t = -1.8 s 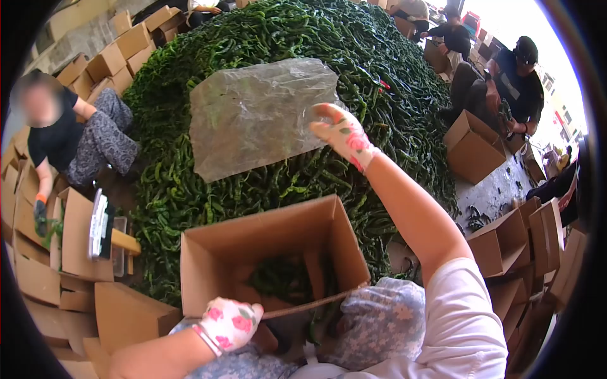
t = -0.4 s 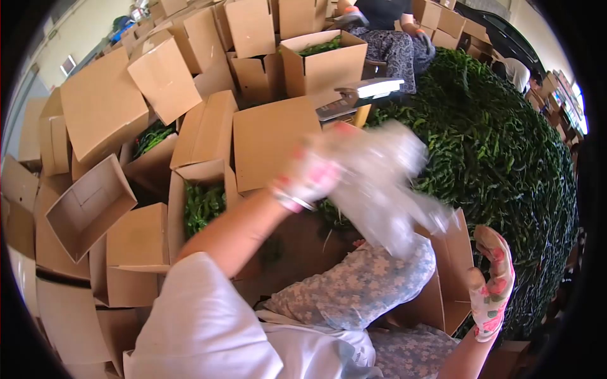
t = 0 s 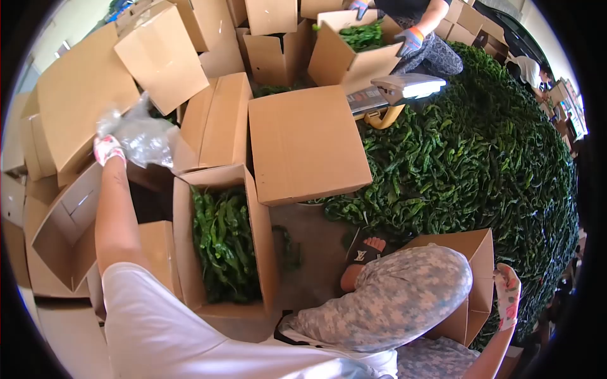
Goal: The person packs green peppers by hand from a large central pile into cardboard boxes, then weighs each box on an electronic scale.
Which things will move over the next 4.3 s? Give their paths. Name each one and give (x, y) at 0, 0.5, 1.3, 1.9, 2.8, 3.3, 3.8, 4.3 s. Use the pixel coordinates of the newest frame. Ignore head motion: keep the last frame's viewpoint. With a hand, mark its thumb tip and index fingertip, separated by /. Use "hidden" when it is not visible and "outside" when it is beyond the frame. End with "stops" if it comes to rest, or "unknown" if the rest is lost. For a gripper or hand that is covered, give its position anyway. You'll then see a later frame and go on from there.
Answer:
clear plastic sheet: (144, 135) (142, 117) (143, 123) stops
bunch of green peppers: hidden hidden hidden (385, 206) (421, 191) (526, 252) hidden hidden
thin plastic strip: hidden hidden (364, 218) (364, 218) (454, 203) (510, 189) (518, 235) (479, 239)
left hand: (107, 136)/(107, 133) (159, 120)/(156, 117) (309, 251)/(294, 234) (299, 190)/(291, 191) (422, 170)/(415, 164) (544, 233)/(539, 229) (548, 203)/(542, 222) (443, 268)/(432, 268)
right hand: (498, 276)/(499, 267) (493, 283)/(501, 276) (482, 278)/(486, 263) (432, 191)/(438, 199) (436, 174)/(439, 179) (549, 252)/(546, 244) (513, 269)/(526, 251) (562, 218)/(543, 208)

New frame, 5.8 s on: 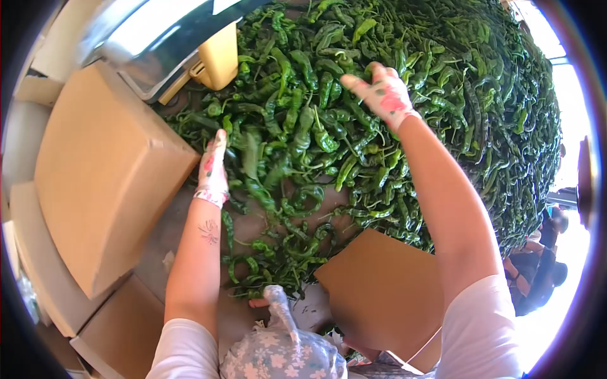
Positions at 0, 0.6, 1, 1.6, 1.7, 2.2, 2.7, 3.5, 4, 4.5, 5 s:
bunch of green peppers: (289, 133) (298, 143) (324, 160) hidden (529, 327) hidden hidden hidden hidden hidden hidden
bunch of green peppers: hidden hidden hidden hidden hidden hidden (343, 199) (384, 189) hidden hidden hidden
left hand: (229, 138)/(223, 138) (244, 103)/(258, 108) (282, 118)/(284, 110) unknown
right hand: (344, 85)/(375, 68) (311, 111)/(332, 75) (315, 133)/(341, 82) unknown

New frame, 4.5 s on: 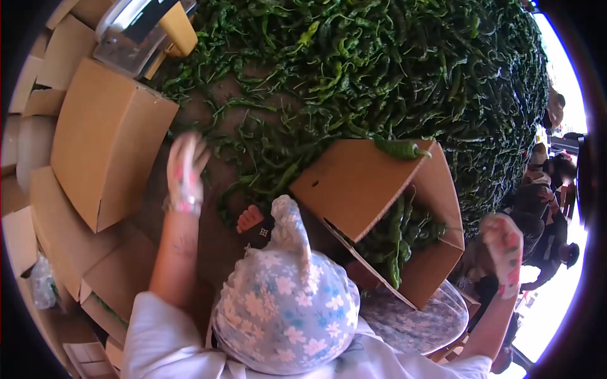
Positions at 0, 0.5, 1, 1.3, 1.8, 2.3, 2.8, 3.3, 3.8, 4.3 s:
bunch of green peppers: hidden (312, 136) (333, 125) (348, 117) (557, 145) hidden hidden hidden hidden hidden
left hand: (187, 146)/(190, 134) (265, 153)/(260, 150) (303, 108)/(313, 106) (331, 97)/(335, 94) (524, 184)/(521, 77) (321, 80)/(331, 77) (304, 87)/(306, 78) (200, 132)/(214, 121) (32, 276)/(33, 269) (234, 195)/(239, 173)
right hand: (496, 231)/(492, 220) (388, 112)/(394, 109) (367, 116)/(371, 110) (365, 95)/(368, 98) (527, 206)/(532, 148) (462, 273)/(468, 253) (453, 245)/(455, 223) (462, 252)/(466, 234) (477, 278)/(486, 256) (414, 298)/(429, 278)

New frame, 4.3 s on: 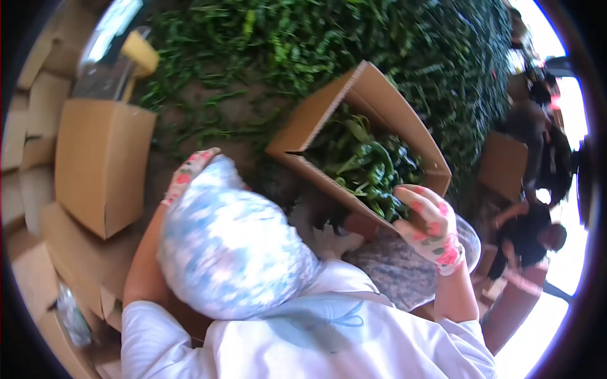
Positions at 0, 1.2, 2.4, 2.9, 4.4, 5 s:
open cardboard box: (360, 147) (360, 147) (456, 209) (449, 295) (429, 306) (429, 306)
green leaf: hidden (357, 125) (298, 306) (298, 306) hidden hidden
left hand: (213, 173)/(213, 153) (407, 137)/(408, 130) (489, 179)/(480, 172) (486, 277)/(484, 267) (425, 222)/(420, 217) (372, 251)/(382, 255)
right hand: (399, 222)/(404, 193) (452, 207)/(455, 201) (472, 272)/(466, 276) (440, 350)/(433, 355) (374, 280)/(381, 276) (351, 279)/(353, 275)

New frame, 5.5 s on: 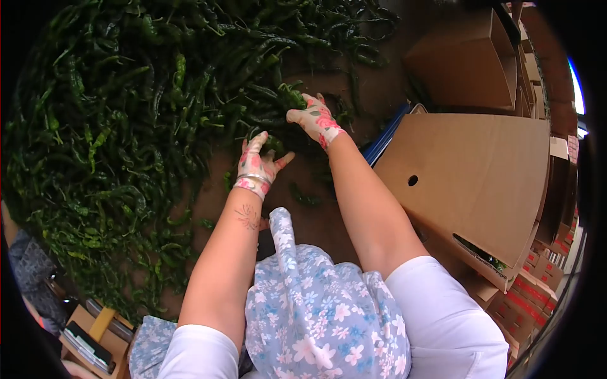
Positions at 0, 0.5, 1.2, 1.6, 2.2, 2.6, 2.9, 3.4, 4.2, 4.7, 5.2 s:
open cardboard box: (469, 189) (469, 189) (469, 189) (470, 203) (463, 308) (460, 295) (464, 306) (458, 324) hidden hidden hidden
bunch of green peppers: (280, 116) (295, 59) hidden hidden hidden hidden hidden hidden hidden hidden hidden

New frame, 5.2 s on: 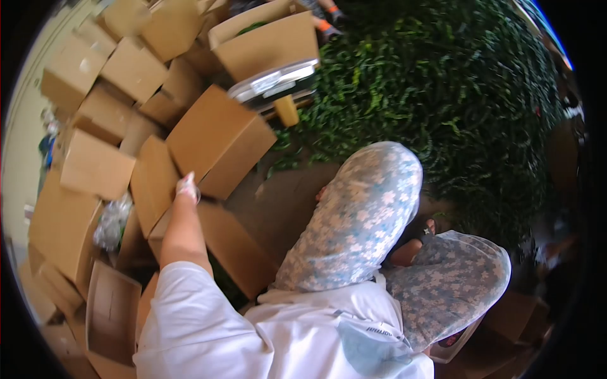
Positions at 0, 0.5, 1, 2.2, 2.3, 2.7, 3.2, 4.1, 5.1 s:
empty cardboard box: (220, 142) (144, 68) (439, 82) (440, 189) (434, 180) (428, 156) stops
blemished green pepper: hidden hidden hidden (541, 124) (541, 124) (536, 120) (540, 175) hidden hidden
left hand: (191, 169)/(191, 174) (98, 121)/(82, 114) (407, 30)/outside (476, 133)/(466, 124) (468, 121)/(457, 113) (478, 85)/(472, 85) (464, 75)/(460, 77) (457, 59)/(447, 49) (484, 58)/(477, 55)

